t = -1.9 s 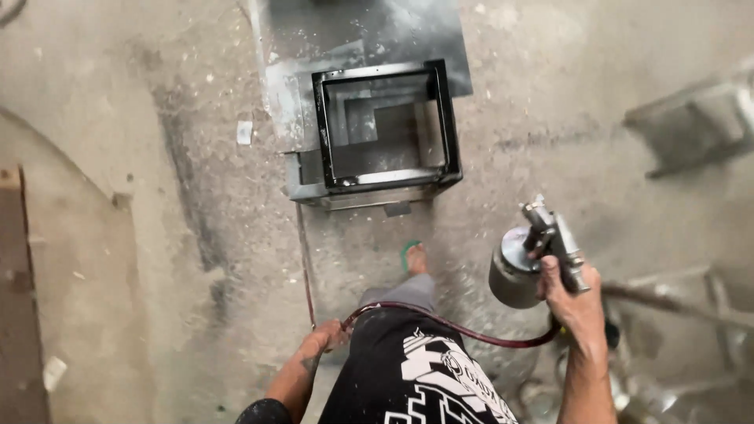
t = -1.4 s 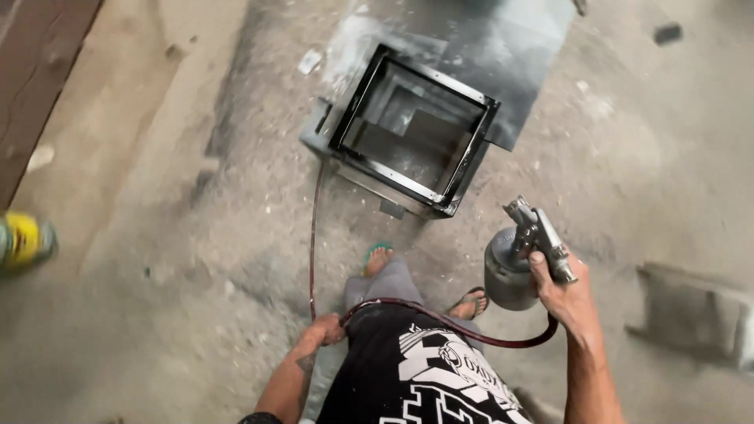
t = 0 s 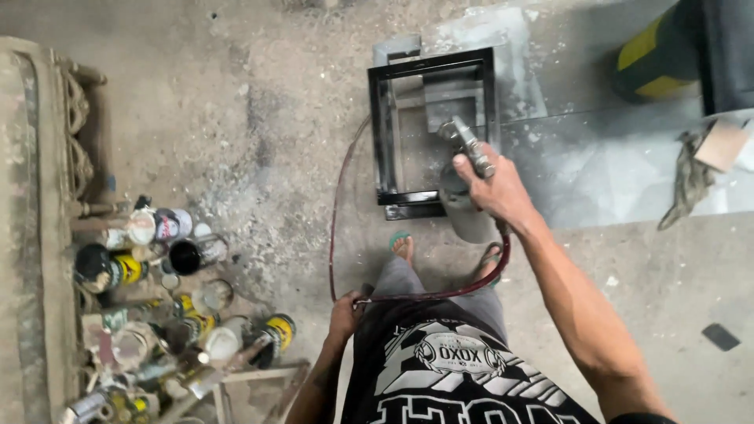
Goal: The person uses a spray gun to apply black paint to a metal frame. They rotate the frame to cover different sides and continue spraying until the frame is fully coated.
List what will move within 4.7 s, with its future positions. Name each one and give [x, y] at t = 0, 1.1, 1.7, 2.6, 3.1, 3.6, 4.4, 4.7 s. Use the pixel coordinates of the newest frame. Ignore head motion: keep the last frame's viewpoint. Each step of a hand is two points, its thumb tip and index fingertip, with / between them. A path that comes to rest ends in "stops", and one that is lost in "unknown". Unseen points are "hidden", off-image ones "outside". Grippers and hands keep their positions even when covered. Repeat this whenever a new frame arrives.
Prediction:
metal spray gun with paint cup: [464, 174] [645, 161] [698, 256] [674, 241] [659, 221] [658, 206] [647, 192] [637, 156]
dark red air hose: [383, 299] [501, 294] [533, 315] [527, 314] [527, 310] [523, 308] [507, 309] [493, 306]
left hand: [365, 301]/[367, 297] [487, 296]/[484, 296] [528, 309]/[523, 308] [515, 309]/[510, 307] [520, 310]/[513, 305] [522, 305]/[510, 301] [497, 308]/[494, 309] [475, 308]/[473, 307]
right hand: [456, 161]/[465, 162] [636, 144]/[638, 156] [702, 246]/[722, 267] [687, 217]/[686, 250] [662, 191]/[661, 218] [659, 194]/[661, 213] [648, 173]/[647, 193] [659, 136]/[642, 162]

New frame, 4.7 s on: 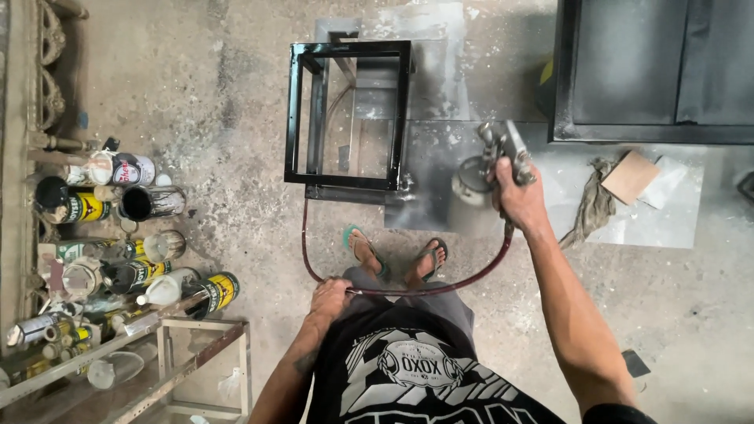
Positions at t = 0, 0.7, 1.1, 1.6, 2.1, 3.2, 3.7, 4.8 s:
metal spray gun with paint cup: [485, 171] [465, 130] [463, 134] [467, 162] [471, 253] [329, 163] [316, 228] [403, 341]
dark red air hose: [371, 292] [369, 277] [366, 278] [372, 282] [391, 294] [322, 260] [312, 262] [334, 310]
left hand: [352, 291]/[353, 290] [350, 280]/[351, 282] [349, 279]/[348, 280] [357, 281]/[356, 281] [380, 290]/[382, 290] [310, 253]/[309, 256] [309, 258]/[300, 257] [322, 304]/[323, 297]
right hand: [504, 155]/[492, 178] [480, 84]/[469, 114] [476, 102]/[462, 133] [476, 139]/[473, 160] [471, 236]/[487, 288] [315, 157]/[343, 164] [300, 240]/[330, 213] [393, 329]/[410, 323]

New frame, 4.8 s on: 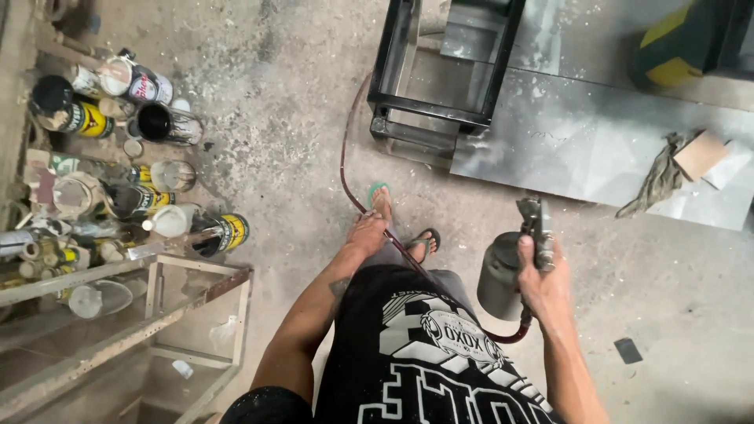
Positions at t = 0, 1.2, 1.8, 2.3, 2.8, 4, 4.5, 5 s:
metal spray gun with paint cup: [521, 257] [396, 213] [384, 198] [365, 182] [311, 141] outside outside outside
dark red air hose: [398, 245] [303, 203] [281, 173] [259, 151] [231, 114] outside outside outside
left hand: [387, 238]/[387, 232] [290, 189]/[295, 186] [262, 154]/[270, 146] [243, 133]/[249, 130] [216, 90]/[228, 84] outside outside outside
right hand: [520, 240]/[524, 243] [398, 195]/[408, 210] [378, 188]/[392, 192] [368, 170]/[376, 179] [315, 127]/[337, 140] outside outside outside

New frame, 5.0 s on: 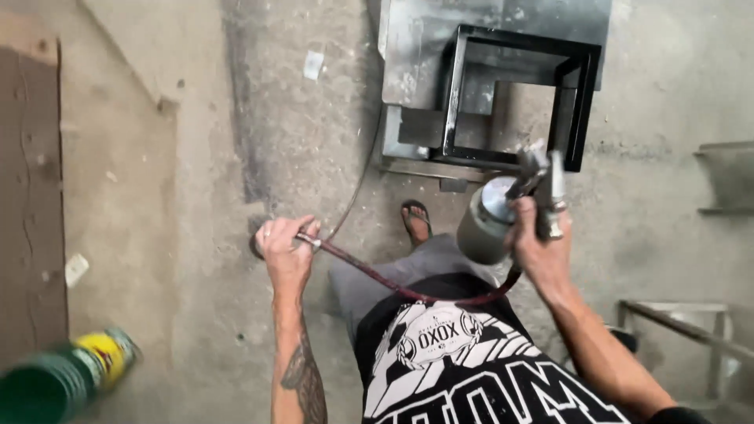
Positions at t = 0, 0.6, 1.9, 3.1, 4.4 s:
metal spray gun with paint cup: [514, 203] [371, 269] [369, 83] [392, 217] [501, 100]
dark red air hose: [344, 256] [221, 276] [192, 120] [260, 134] [298, 151]
left hand: [319, 226]/[314, 221] [209, 241]/[207, 236] [175, 80]/[176, 77] [270, 103]/[282, 104] [286, 121]/[282, 128]
right hand: [514, 193]/[501, 210] [367, 259]/[381, 267] [361, 73]/[368, 85] [415, 209]/[391, 213] [517, 62]/[537, 82]

